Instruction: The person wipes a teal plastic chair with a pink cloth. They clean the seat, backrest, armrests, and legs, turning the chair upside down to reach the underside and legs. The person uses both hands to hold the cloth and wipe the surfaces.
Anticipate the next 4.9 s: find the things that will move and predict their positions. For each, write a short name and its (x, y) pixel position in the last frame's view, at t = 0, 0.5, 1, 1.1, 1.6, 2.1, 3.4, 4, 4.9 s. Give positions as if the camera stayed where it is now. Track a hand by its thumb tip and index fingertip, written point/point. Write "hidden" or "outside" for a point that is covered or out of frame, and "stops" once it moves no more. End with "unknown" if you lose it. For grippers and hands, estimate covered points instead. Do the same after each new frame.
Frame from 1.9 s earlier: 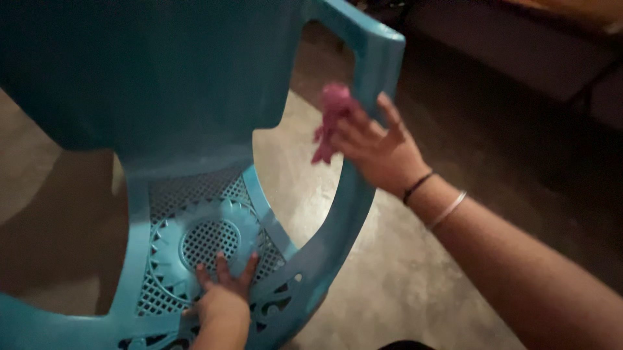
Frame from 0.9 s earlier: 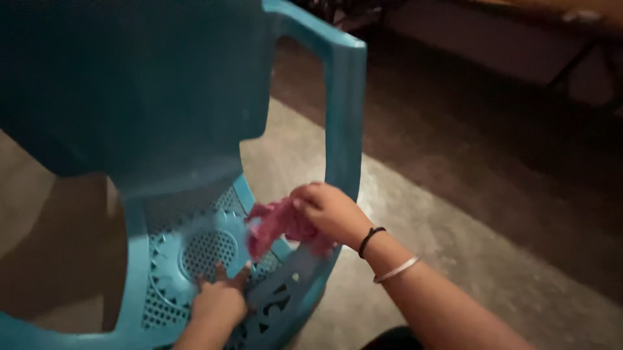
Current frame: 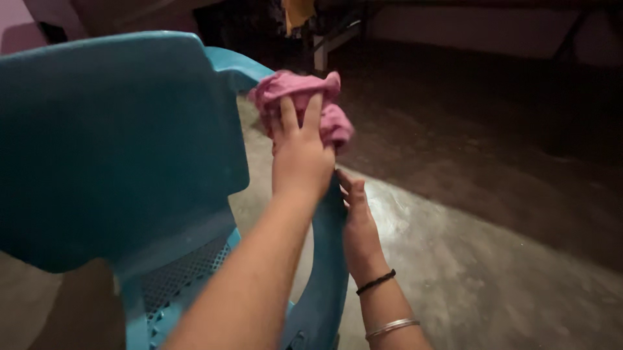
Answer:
pink cloth: (304, 109) (331, 153) (336, 128) (337, 123) (345, 181) (328, 122) (318, 172) (327, 215) (326, 314)
left hand: (330, 145)/(316, 97) (345, 148)/(332, 111) unknown
right hand: (360, 182)/(332, 174) (366, 184)/(338, 174) (361, 182)/(340, 174) (369, 179)/(341, 169) (398, 181)/(350, 161) (408, 190)/(352, 177) (414, 183)/(355, 169) (366, 183)/(351, 179) (323, 204)/(336, 187)

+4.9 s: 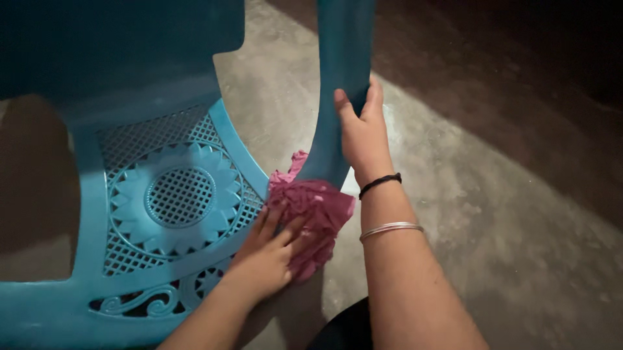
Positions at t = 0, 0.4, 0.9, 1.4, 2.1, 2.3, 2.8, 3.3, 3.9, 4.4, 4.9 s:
pink cloth: (310, 216) (282, 179) (330, 162) outside (324, 90) (316, 179) (220, 147) (220, 186) (168, 194) (184, 210) (192, 175)
left hand: (296, 264)/(313, 231) (306, 191)/(290, 171) (309, 82)/(333, 95) outside (341, 80)/(322, 78) (323, 165)/(308, 149) (186, 111)/(195, 104) (246, 181)/(208, 149) (180, 213)/(180, 177) (185, 203)/(160, 157) (202, 190)/(197, 149)
right hand: (337, 90)/(356, 73) (338, 86)/(361, 75) (351, 74)/(356, 72) (370, 83)/(353, 85) (361, 73)/(349, 84) (362, 70)/(355, 76) (357, 70)/(354, 72) (291, 90)/(351, 57) (287, 90)/(348, 55) (290, 87)/(350, 56) (218, 163)/(230, 124)

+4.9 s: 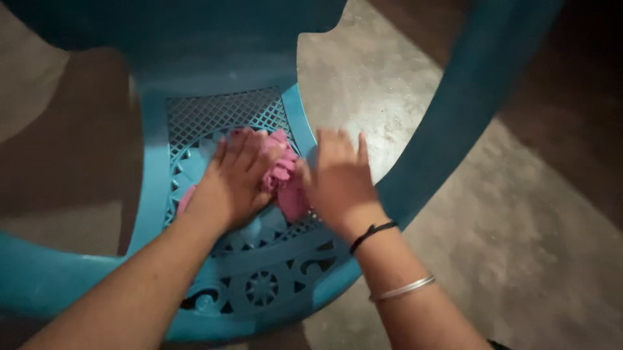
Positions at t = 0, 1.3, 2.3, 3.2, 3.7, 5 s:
pink cloth: (265, 173) (267, 122) (210, 200) (218, 103) (185, 174) (214, 122)
left hand: (272, 190)/(276, 145) (276, 117)/(270, 77) (210, 202)/(202, 159) (231, 103)/(222, 66) (184, 165)/(177, 134) (225, 113)/(218, 77)
right hand: (302, 167)/(322, 126) (309, 257)/(319, 160) (299, 252)/(319, 158) (302, 254)/(318, 160) (302, 251)/(319, 159) (309, 246)/(319, 156)

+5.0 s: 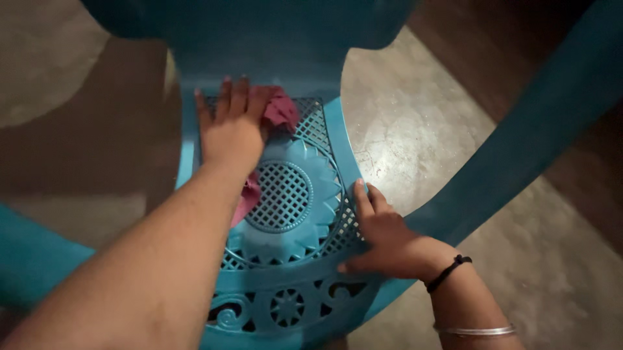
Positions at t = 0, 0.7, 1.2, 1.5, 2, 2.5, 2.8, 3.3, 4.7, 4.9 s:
pink cloth: (255, 131) (257, 234) (321, 212) (327, 200) (238, 128) (299, 185) (318, 106) (239, 243) (196, 119) (208, 151)
left hand: (267, 123)/(266, 88) (248, 233)/(245, 223) (189, 204)/(196, 186) (161, 219)/(167, 201) (169, 229)/(178, 228) (163, 229)/(176, 230) (162, 238)/(174, 238) (169, 228)/(181, 224) (180, 231)/(193, 186) (185, 231)/(196, 207)
right hand: (343, 272)/(359, 179) (307, 263)/(312, 207) (387, 176)/(400, 143) (292, 204)/(328, 166) (210, 161)/(223, 127) (310, 224)/(300, 189) (281, 118)/(311, 87) (240, 299)/(226, 252) (190, 148)/(198, 131) (195, 169)/(189, 143)

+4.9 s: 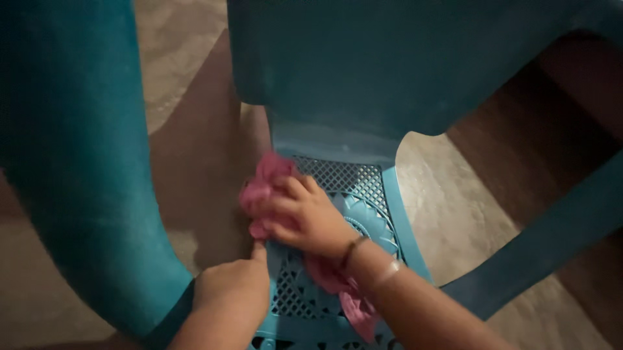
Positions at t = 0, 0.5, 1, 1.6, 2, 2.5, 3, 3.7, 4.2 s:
pink cloth: (282, 209) (291, 249) (286, 195) (302, 195) (316, 339) outside outside outside outside
left hand: (247, 280)/(253, 256) (240, 286)/(241, 292) (242, 296)/(234, 280) (249, 277)/(238, 268) (235, 277)/(236, 271) (229, 277)/(226, 275) (231, 280)/(228, 275) stops
right hand: (270, 224)/(265, 200) (247, 271)/(243, 242) (257, 210)/(254, 184) (290, 210)/(303, 178) outside/(299, 333) outside outside/(273, 341) outside/(305, 340) (287, 345)/(291, 331)

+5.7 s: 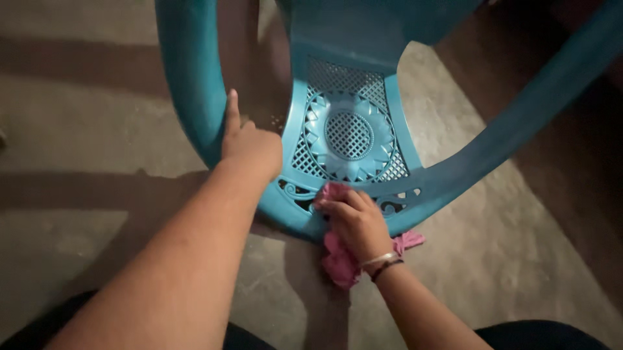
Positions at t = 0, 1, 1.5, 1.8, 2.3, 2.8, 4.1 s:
pink cloth: (350, 238) (357, 222) (355, 232) (393, 226) (395, 235) (403, 229) (415, 222)
left hand: (266, 157)/(264, 149) (278, 192)/(264, 145) (277, 191)/(263, 144) (272, 186)/(284, 130) (270, 185)/(290, 138) stops
right hand: (334, 213)/(324, 205) (324, 207)/(322, 196) (333, 222)/(328, 203) (398, 211)/(398, 202) (363, 213)/(358, 204) (353, 206)/(351, 197) (380, 213)/(402, 194)

